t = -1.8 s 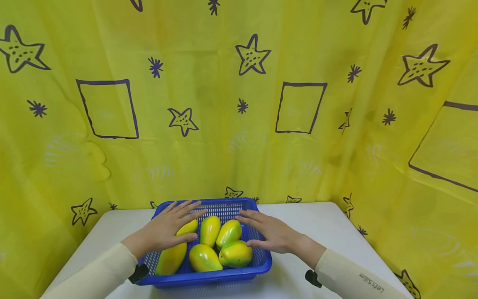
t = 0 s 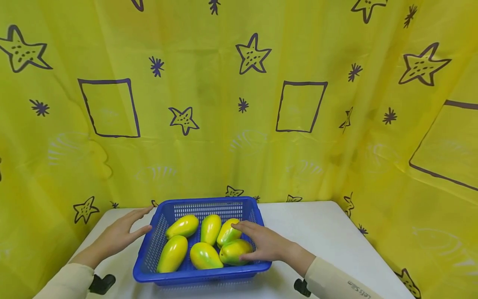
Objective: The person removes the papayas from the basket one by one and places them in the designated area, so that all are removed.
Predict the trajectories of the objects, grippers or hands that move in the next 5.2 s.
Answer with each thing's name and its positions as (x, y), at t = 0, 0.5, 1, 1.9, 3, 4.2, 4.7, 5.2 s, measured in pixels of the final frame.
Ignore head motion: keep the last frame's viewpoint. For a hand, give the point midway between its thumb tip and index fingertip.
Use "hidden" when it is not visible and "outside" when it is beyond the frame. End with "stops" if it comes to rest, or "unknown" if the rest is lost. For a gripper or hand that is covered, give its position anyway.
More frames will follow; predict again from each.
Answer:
left hand: (155, 217) (153, 220) (154, 224) (154, 228) stops
right hand: (238, 243) (238, 246) (238, 246) (237, 251) stops

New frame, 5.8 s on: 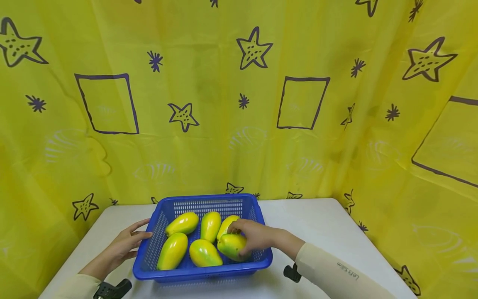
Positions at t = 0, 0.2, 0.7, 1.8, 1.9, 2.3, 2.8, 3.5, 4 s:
yellow-green papaya: (234, 247) (234, 247) (234, 242) (238, 232) (238, 230) (243, 223) (250, 214) (262, 208) (271, 208)
right hand: (236, 246) (236, 245) (237, 240) (240, 226) (241, 224) (246, 217) (255, 208) (268, 202) (276, 202)

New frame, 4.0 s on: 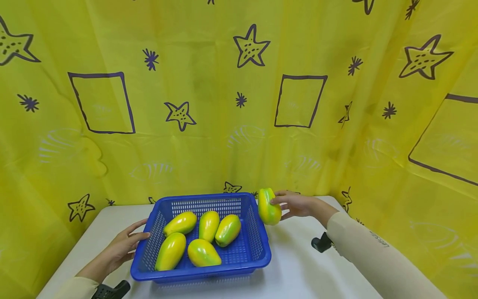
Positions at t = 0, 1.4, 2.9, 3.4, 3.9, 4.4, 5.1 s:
yellow-green papaya: (269, 207) (279, 218) (279, 220) (278, 219) (281, 219) stops
right hand: (275, 200) (285, 213) (285, 216) (286, 215) (289, 215) (292, 207) (263, 201)

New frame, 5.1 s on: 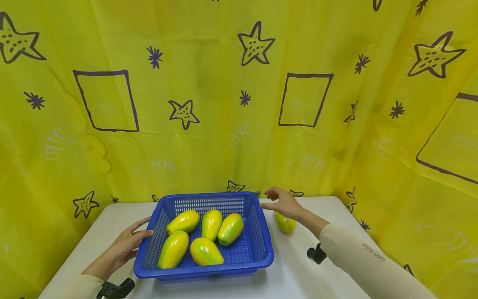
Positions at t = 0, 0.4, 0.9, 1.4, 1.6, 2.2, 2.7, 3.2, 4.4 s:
right hand: (266, 201) (244, 208) (230, 221) (230, 224) (230, 226) (230, 231) stops

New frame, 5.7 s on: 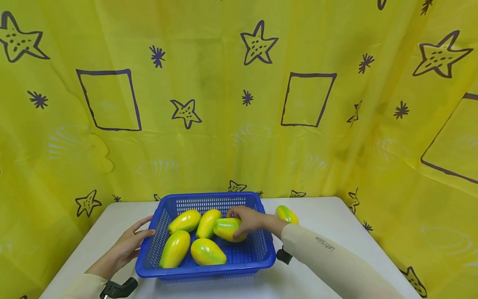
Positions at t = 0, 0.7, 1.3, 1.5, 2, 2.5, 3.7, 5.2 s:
yellow-green papaya: (230, 229) (235, 224) (241, 217) (245, 215) (258, 207) (275, 201) (310, 203) (308, 216)
right hand: (233, 230) (236, 222) (243, 213) (248, 210) (263, 202) (279, 197) (315, 199) (312, 211)

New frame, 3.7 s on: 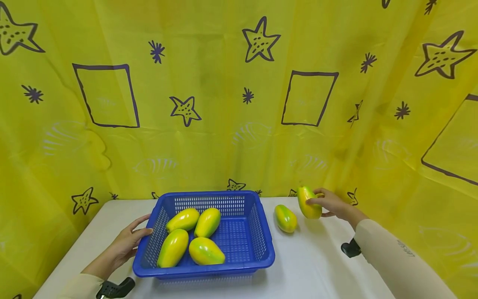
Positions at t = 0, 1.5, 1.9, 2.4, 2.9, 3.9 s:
yellow-green papaya: (309, 203) (308, 216) (307, 216) (306, 216) (306, 216) (310, 215)
right hand: (314, 199) (311, 210) (310, 212) (310, 212) (312, 212) (318, 208)

